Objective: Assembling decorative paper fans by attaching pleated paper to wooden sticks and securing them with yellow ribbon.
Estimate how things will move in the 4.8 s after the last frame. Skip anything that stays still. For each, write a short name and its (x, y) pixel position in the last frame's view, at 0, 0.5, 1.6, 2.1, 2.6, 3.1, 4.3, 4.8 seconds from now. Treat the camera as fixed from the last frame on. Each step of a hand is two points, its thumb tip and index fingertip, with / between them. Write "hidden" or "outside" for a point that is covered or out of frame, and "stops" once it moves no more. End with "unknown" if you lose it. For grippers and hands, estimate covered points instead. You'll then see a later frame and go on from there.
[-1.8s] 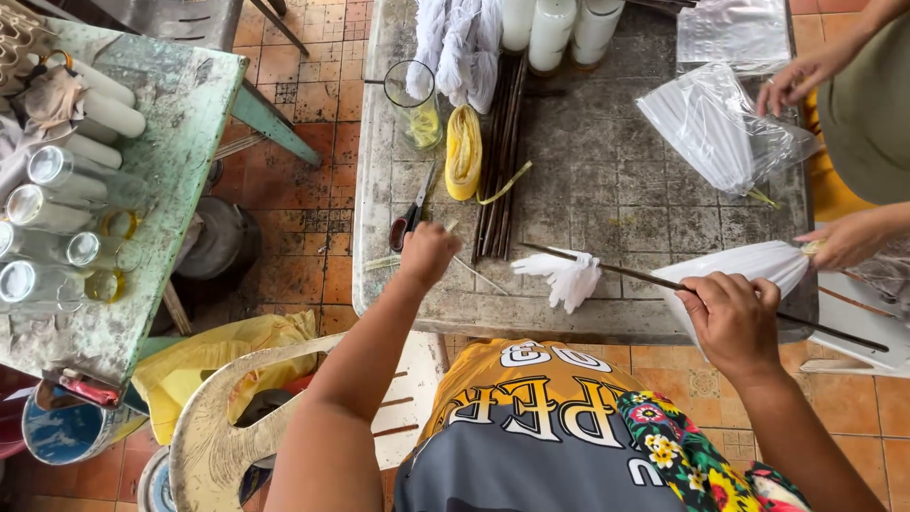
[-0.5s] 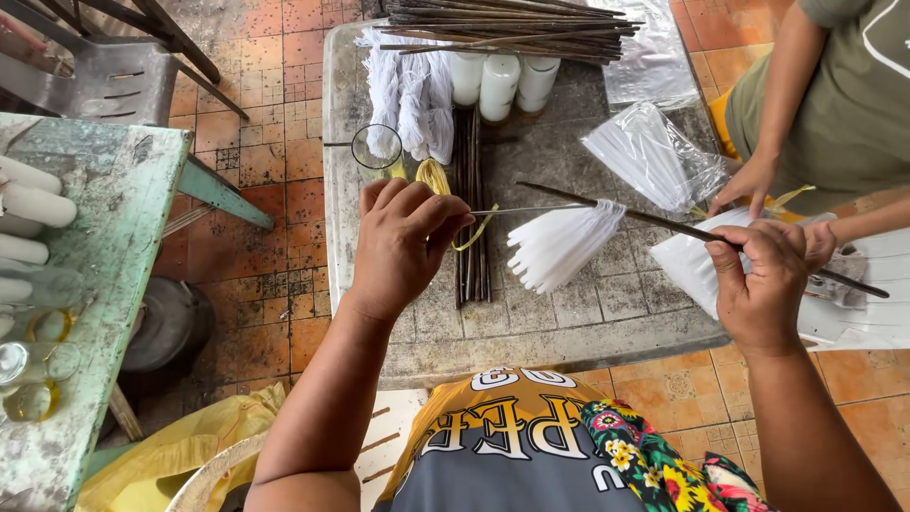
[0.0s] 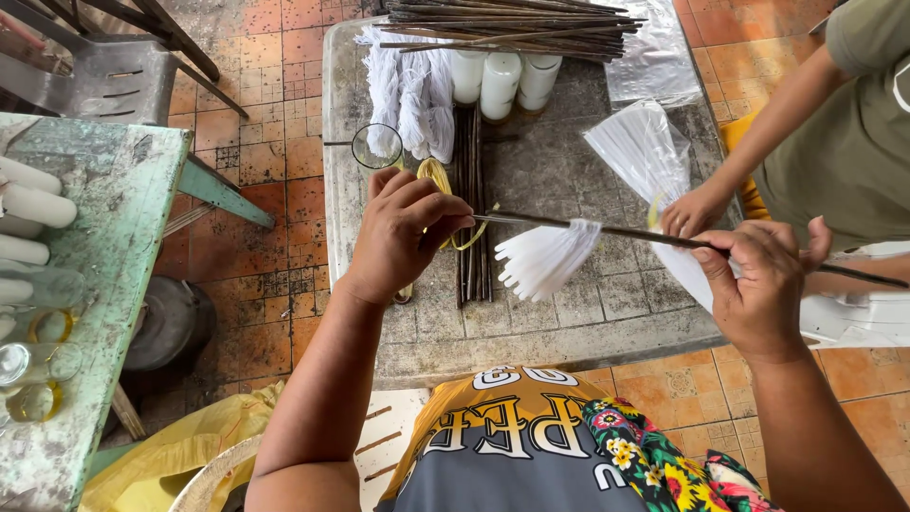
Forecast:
bundle of thin white candles: (547, 259) (514, 289) (564, 311) (581, 311) (581, 313) (572, 315) (561, 316) (556, 319)
dark wooden stick: (690, 243) (660, 303) (680, 330) (699, 325) (699, 325) (679, 325) (661, 324) (645, 330)
long metal needle: (498, 219) (557, 285) (581, 322) (595, 322) (592, 324) (579, 325) (565, 325) (571, 332)
left hand: (471, 217)/(466, 216) (510, 282)/(505, 286) (536, 322)/(534, 326) (551, 327)/(550, 328) (551, 330)/(550, 332) (539, 333)/(538, 331) (527, 334)/(526, 334) (529, 338)/(528, 338)
right hand: (699, 248)/(704, 246) (618, 301)/(624, 297) (705, 362)/(702, 346) (724, 355)/(716, 336) (723, 353)/(714, 333) (711, 351)/(702, 332) (695, 347)/(687, 328) (681, 353)/(670, 335)

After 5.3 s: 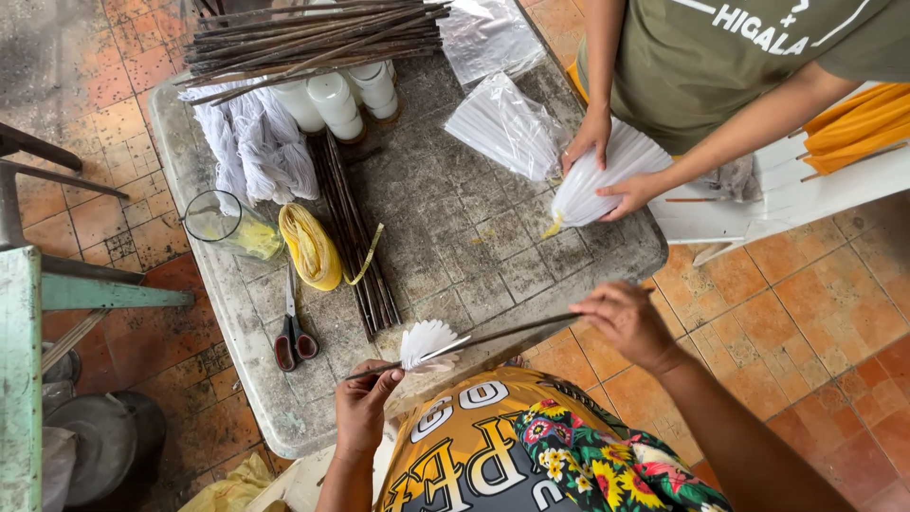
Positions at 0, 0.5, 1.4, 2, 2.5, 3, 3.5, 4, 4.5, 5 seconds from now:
bundle of thin white candles: (428, 344) (404, 353) (379, 352) (346, 352) (417, 326) stops
dark wooden stick: (498, 334) (462, 357) (531, 327) (403, 209) (362, 238) stops
long metal needle: (442, 350) (420, 371) (331, 352) (282, 382) (354, 357) (317, 371) (431, 352) (418, 360) (278, 360) (291, 375)
short yellow ribbon strip: hidden hidden hidden hidden hidden (320, 278) (358, 306) (430, 306) (464, 293) (465, 294)
left hand: (400, 372)/(400, 373) (396, 379)/(393, 379) (352, 360)/(352, 359) (339, 351)/(335, 351) (391, 310)/(396, 298) (443, 316)/(444, 314) (519, 315)/(522, 321) (572, 349)/(579, 352) (372, 361)/(385, 356) (402, 309)/(391, 289)
right hand: (586, 318)/(572, 305) (575, 331)/(570, 326) (643, 324)/(636, 312) (457, 249)/(453, 234) (417, 346)/(400, 309) (417, 305)/(409, 309) (389, 303)/(391, 307) (389, 303)/(373, 283) (397, 287)/(383, 281) (401, 290)/(388, 281)

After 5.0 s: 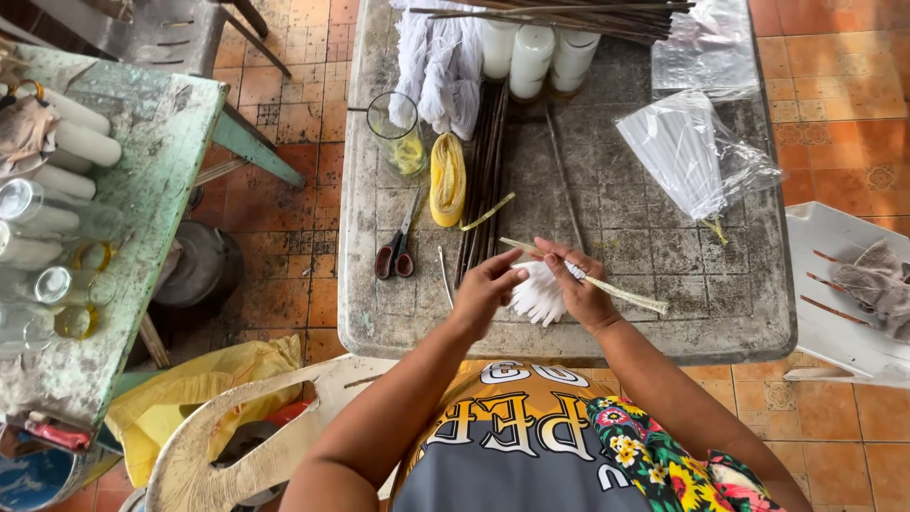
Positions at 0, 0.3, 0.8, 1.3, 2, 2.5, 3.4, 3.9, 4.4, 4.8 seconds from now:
bundle of thin white candles: (537, 294) (540, 293) (551, 292) (555, 297) (550, 300) (548, 297) (571, 308) (565, 310) (552, 315) (560, 310)
short yellow ribbon strip: (604, 286) (608, 291) (631, 283) (582, 247) hidden hidden (624, 271) (608, 273) (589, 279) (602, 282)
left hand: (528, 273)/(520, 251) (528, 237)/(525, 244) (559, 250)/(554, 247) (583, 267)/(575, 259) (582, 267)/(579, 255) (578, 270)/(570, 252) (610, 276)/(606, 270) (598, 281)/(593, 274) (597, 288)/(594, 268) (598, 285)/(602, 277)
right hand: (544, 255)/(533, 241) (549, 255)/(541, 244) (598, 255)/(569, 224) (564, 262)/(577, 272) (555, 277)/(555, 272) (555, 275)/(553, 272) (617, 286)/(623, 266) (598, 279)/(610, 272) (600, 276)/(608, 275) (606, 277)/(611, 275)

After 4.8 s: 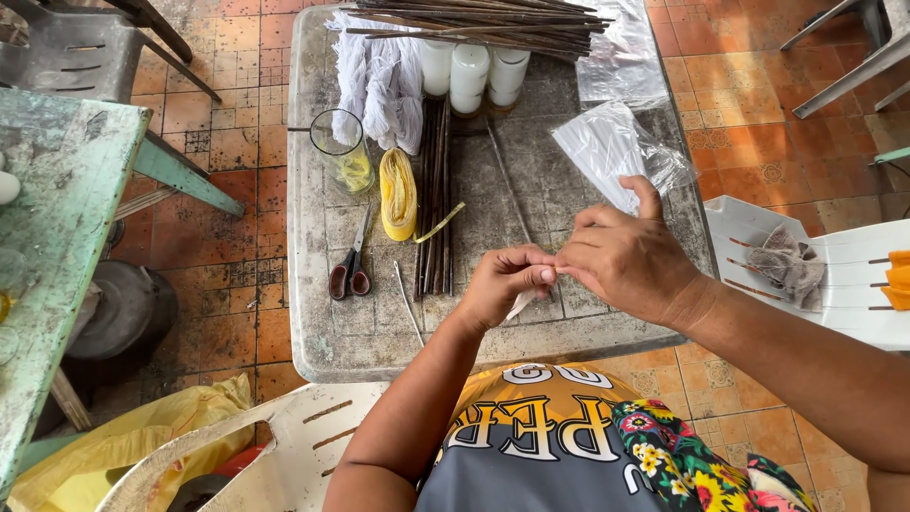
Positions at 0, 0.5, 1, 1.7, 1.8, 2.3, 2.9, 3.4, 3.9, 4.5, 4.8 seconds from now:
bundle of thin white candles: (523, 302) (478, 287) (530, 303) (531, 297) (530, 296) (523, 299) (515, 301) (513, 304) (518, 302) (521, 286) (523, 279)
short yellow ribbon strip: (559, 270) (575, 271) (563, 271) (549, 272) (548, 270) (544, 268) (532, 267) (534, 268) (538, 273) (544, 279) (547, 281)
left hand: (556, 274)/(558, 267) (575, 275)/(572, 270) (574, 276)/(569, 272) (546, 273)/(544, 278) (537, 266)/(540, 269) (548, 274)/(542, 269) (528, 272)/(530, 270) (533, 274)/(530, 267) (541, 272)/(535, 268) (555, 289)/(547, 292) (556, 296)/(546, 298)
right hand: (563, 264)/(567, 261) (590, 253)/(574, 270) (585, 269)/(584, 271) (547, 275)/(549, 274) (547, 276)/(550, 274) (550, 273)/(548, 274) (539, 269)/(538, 266) (543, 263)/(544, 266) (547, 264)/(548, 269) stops

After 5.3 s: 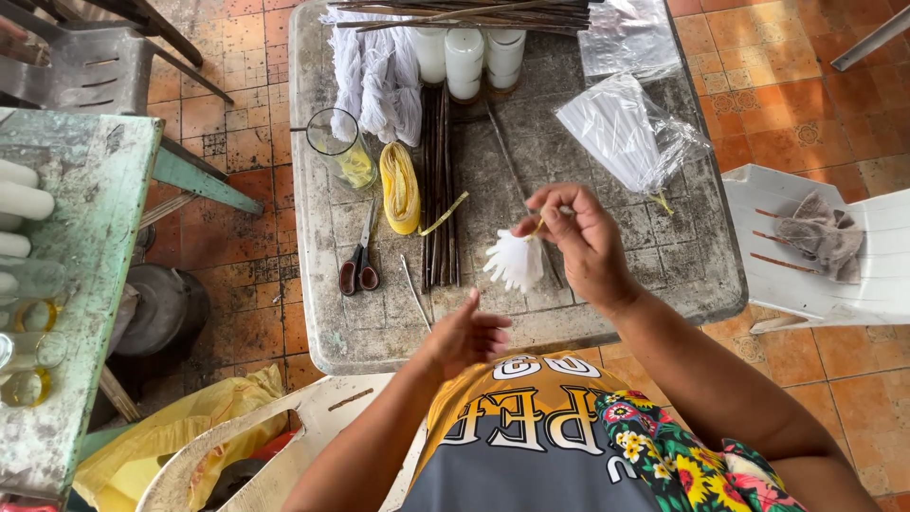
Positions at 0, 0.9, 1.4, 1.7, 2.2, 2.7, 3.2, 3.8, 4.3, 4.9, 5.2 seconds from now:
bundle of thin white candles: (516, 260) (649, 291) (631, 252) (573, 166) (570, 221) stops
dark wooden stick: (520, 192) (520, 192) (527, 193) (512, 233) (441, 307) (428, 328) (428, 223) hidden hidden hidden hidden
long metal needle: (415, 292) (415, 292) (415, 292) (415, 292) (415, 292) (415, 292) (415, 292) (415, 292) (409, 286) (390, 266) (396, 258)
short yellow ribbon strip: (540, 223) (651, 221) (713, 220) (649, 176) (629, 286) (625, 289) stops
left hand: (471, 287)/(507, 324) (563, 256)/(563, 287) (522, 271)/(522, 273) (507, 306)/(495, 277) (413, 414)/(415, 394) (412, 434)/(414, 414) (426, 312)/(423, 293) (413, 314)/(402, 340) (416, 319)/(407, 326) (389, 266)/(383, 269) (334, 209)/(338, 213)
right hand: (550, 208)/(546, 214) (769, 278)/(764, 274) (768, 191)/(776, 188) (683, 167)/(683, 170) (651, 291)/(650, 290) (635, 301)/(636, 292) (629, 305)/(629, 297) (619, 307)/(620, 301) (571, 293)/(572, 289) (542, 320)/(540, 315) (530, 336)/(530, 330)

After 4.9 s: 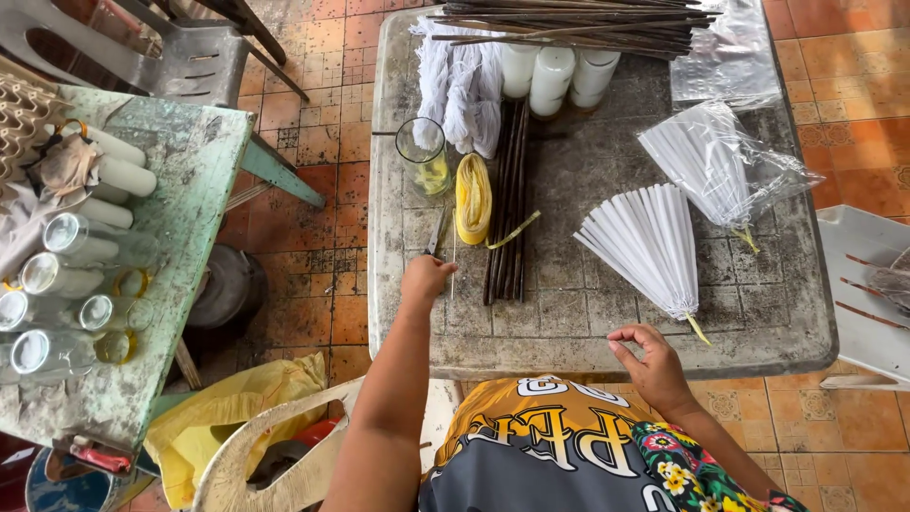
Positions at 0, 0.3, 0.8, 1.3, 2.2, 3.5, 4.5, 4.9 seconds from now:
bundle of thin white candles: (647, 246) (647, 246) (647, 246) (662, 236) (697, 238) (692, 277) (696, 266) (700, 262)
short yellow ribbon strip: (698, 330) (698, 330) (698, 330) (701, 310) (732, 340) hidden (762, 359) (753, 355)
left hand: (456, 270)/(448, 272) (412, 211)/(415, 214) (506, 302)/(506, 301) (634, 289)/(653, 329) (679, 229)/(725, 218) (719, 300)/(698, 266) (731, 288)/(696, 269) (663, 290)/(639, 256)
right hand: (612, 343)/(610, 338) (596, 358)/(596, 352) (666, 337)/(682, 326) (701, 322)/(700, 332) (738, 381)/(755, 380) (692, 268)/(685, 258) (695, 260)/(713, 238) (670, 278)/(705, 236)

